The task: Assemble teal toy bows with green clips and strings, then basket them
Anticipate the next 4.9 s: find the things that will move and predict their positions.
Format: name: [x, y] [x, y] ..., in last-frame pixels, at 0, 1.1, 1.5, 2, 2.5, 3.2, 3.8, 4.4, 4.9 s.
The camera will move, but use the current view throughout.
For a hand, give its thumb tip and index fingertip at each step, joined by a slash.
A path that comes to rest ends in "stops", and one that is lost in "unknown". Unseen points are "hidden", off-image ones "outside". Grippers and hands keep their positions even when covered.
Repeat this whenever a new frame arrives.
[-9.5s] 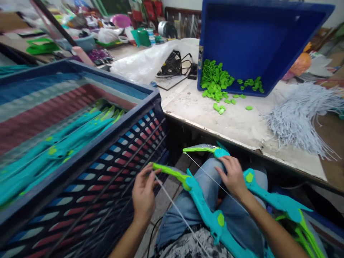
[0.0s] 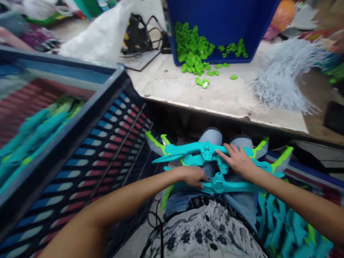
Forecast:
teal toy bow with green tips: [207, 150] [214, 142] [213, 145] [224, 145] [224, 143] [225, 141] [229, 142] [227, 140] [225, 140]
teal toy bow with green tips: [221, 163] [222, 172] [227, 172] stops
small green clip: hidden [206, 82] [206, 80] [219, 96] [227, 101] [239, 103] [240, 145] [230, 139] [226, 141]
left hand: [202, 190]/[207, 187] [202, 179]/[200, 168] [218, 153]/[221, 136] [228, 154]/[232, 138] [230, 154]/[233, 137] [230, 141]/[228, 133] [233, 135]/[232, 138] [236, 134]/[230, 138] [229, 138]/[229, 136]
right hand: [230, 163]/[216, 148] [229, 147]/[225, 146] [204, 89]/[203, 83] [220, 101]/[219, 104] [226, 103]/[225, 104] [236, 108]/[234, 107] [240, 151]/[236, 148] [228, 142]/[228, 137] [226, 145]/[227, 132]

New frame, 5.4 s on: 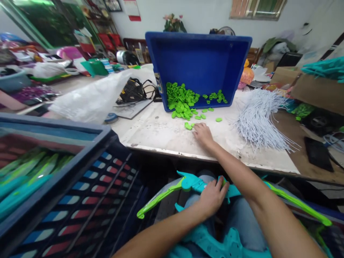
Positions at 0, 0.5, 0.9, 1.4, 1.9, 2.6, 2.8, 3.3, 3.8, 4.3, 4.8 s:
teal toy bow with green tips: [220, 188] [226, 195] [227, 196] [227, 198] [229, 198] [226, 195] [218, 195] [211, 191] [221, 193] [216, 189] [215, 189]
small green clip: [190, 128] [215, 144] [222, 150] [229, 198] [228, 201] [227, 193] [220, 193] [213, 189] [221, 189] [216, 187] [216, 187]
white string: hidden hidden hidden hidden hidden hidden hidden [254, 149] [330, 214] [306, 199] [288, 195]
left hand: [221, 194]/[227, 184] [228, 196]/[222, 191] [230, 190]/[223, 191] [234, 189]/[225, 194] [230, 205]/[229, 191] [180, 188]/[175, 181] [173, 189]/[170, 186] [170, 190]/[164, 191] [244, 213]/[242, 211] [290, 226]/[298, 229] [299, 231]/[302, 233]
right hand: [194, 132]/[193, 128] [213, 145]/[215, 144] [221, 153]/[218, 150] [230, 204]/[226, 199] [226, 205]/[229, 189] [231, 203]/[228, 184] [225, 204]/[222, 184] [255, 152]/[254, 154] [343, 253]/[334, 249] [314, 230]/[306, 228] [305, 227]/[300, 226]

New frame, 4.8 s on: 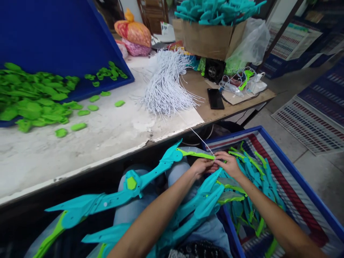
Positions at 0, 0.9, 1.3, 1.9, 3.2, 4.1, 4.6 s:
teal toy bow with green tips: [132, 186] [137, 186] [147, 178] [140, 176] [130, 199] [112, 216] [128, 206]
white string: [204, 143] [125, 211] [102, 239] [90, 213] [60, 254] outside [50, 255]
left hand: [215, 163]/[216, 164] outside/[19, 255] outside outside outside outside outside
right hand: [215, 160]/[214, 160] [187, 162]/[184, 153] [134, 196]/[113, 193] [133, 186]/[120, 181] outside outside outside

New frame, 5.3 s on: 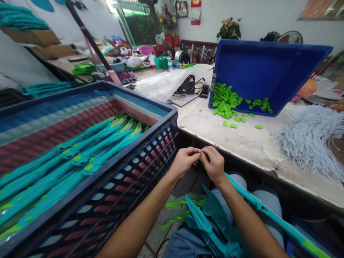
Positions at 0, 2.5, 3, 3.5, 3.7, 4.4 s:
teal toy bow with green tips: [258, 205] hidden [87, 172] hidden hidden hidden
teal toy bow with green tips: [228, 226] [228, 226] [247, 248] [251, 217] [252, 211] [246, 199]
small green clip: [233, 126] [233, 126] [233, 126] [233, 126] [233, 126] [239, 136]
right hand: [203, 152]/[198, 153] [250, 220]/[244, 209] outside/[241, 233] [256, 217]/[251, 199] [257, 198]/[251, 187] [239, 137]/[238, 137]

